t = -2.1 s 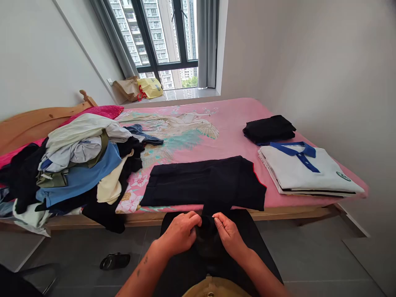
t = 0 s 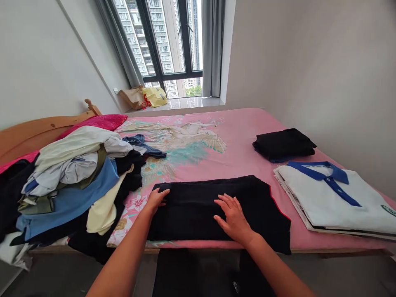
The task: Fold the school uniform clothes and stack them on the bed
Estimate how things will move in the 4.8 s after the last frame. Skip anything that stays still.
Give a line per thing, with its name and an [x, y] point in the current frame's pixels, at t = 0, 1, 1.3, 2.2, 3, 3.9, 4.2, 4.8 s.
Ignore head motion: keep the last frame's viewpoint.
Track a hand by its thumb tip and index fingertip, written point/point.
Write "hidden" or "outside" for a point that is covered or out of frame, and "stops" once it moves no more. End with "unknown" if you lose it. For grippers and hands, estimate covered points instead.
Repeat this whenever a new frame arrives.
left hand: [170, 189]/[167, 190] [169, 192]/[168, 184] [160, 191]/[160, 190] [155, 191]/[154, 194] [163, 210]/[160, 208] [148, 213]/[151, 212] [156, 209]/[155, 208] [154, 212]/[155, 208]
right hand: [218, 215]/[215, 202] [212, 199]/[216, 188] [212, 200]/[216, 188] unknown

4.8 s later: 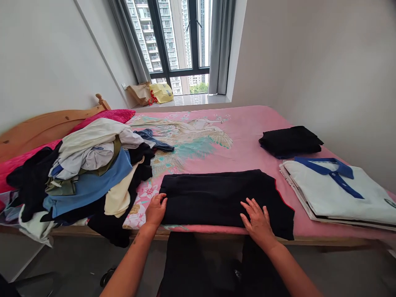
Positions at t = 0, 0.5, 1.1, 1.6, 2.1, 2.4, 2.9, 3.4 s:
black school cardigan with red trim: [224, 200] [221, 199] [222, 200] [215, 199] [214, 198] [222, 198] [222, 200] [223, 203]
left hand: [165, 198]/[166, 195] [184, 195]/[188, 188] [186, 196]/[187, 190] [189, 186]/[186, 177] [189, 185]/[186, 176] [189, 187]/[185, 176] [153, 191]/[155, 184] [156, 211]/[157, 194]
right hand: [245, 213]/[242, 203] [226, 202]/[221, 191] [217, 198]/[213, 196] [228, 183]/[237, 174] [215, 177]/[220, 168] [210, 188]/[214, 178] unknown

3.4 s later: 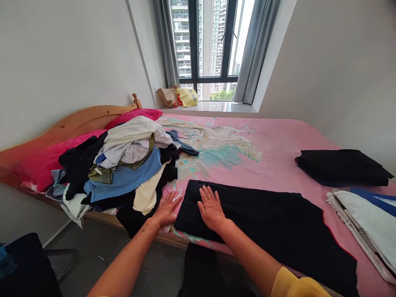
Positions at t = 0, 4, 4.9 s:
black school cardigan with red trim: [263, 224] [296, 220] [300, 223]
left hand: [181, 214]/[182, 196] [325, 225]/[315, 210] [305, 246]/[301, 224]

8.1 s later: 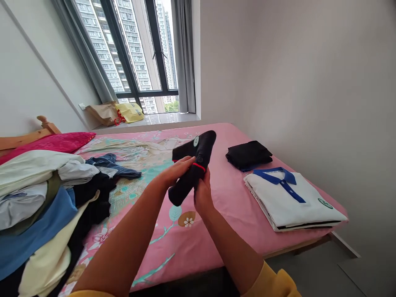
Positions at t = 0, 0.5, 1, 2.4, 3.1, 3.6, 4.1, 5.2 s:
black school cardigan with red trim: [193, 165] [192, 209] [191, 210] [195, 237] stops
left hand: [195, 160]/[196, 165] [191, 230]/[191, 215] [175, 231]/[174, 229] [165, 214]/[168, 214] [164, 205]/[166, 208] [161, 207]/[163, 210] [164, 202]/[166, 207] [170, 236]/[166, 239]

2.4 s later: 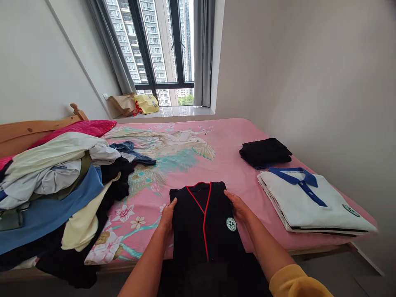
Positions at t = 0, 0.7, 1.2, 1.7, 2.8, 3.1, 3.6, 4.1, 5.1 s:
left hand: [178, 198]/[180, 199] [177, 190]/[178, 194] [174, 192]/[175, 195] [177, 188]/[178, 192] [181, 218]/[177, 221] [176, 224]/[173, 218] [197, 222]/[194, 210] [196, 210]/[191, 199] [183, 229]/[187, 233]

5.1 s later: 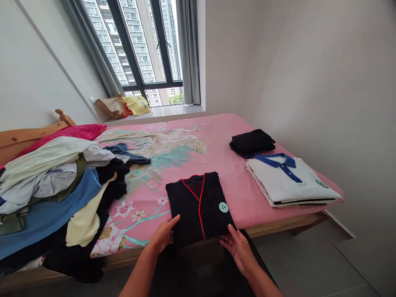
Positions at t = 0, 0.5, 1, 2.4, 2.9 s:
black school cardigan with red trim: [199, 208] [199, 207] [202, 211] [292, 165] [294, 166]
left hand: [180, 215]/[184, 219] [180, 208]/[185, 210] [183, 208]/[187, 207] [278, 158]/[273, 159] [288, 167]/[271, 162]
right hand: [229, 225]/[228, 225] [224, 204]/[220, 206] [221, 194]/[220, 194] [314, 158]/[310, 158] [317, 163]/[314, 160]

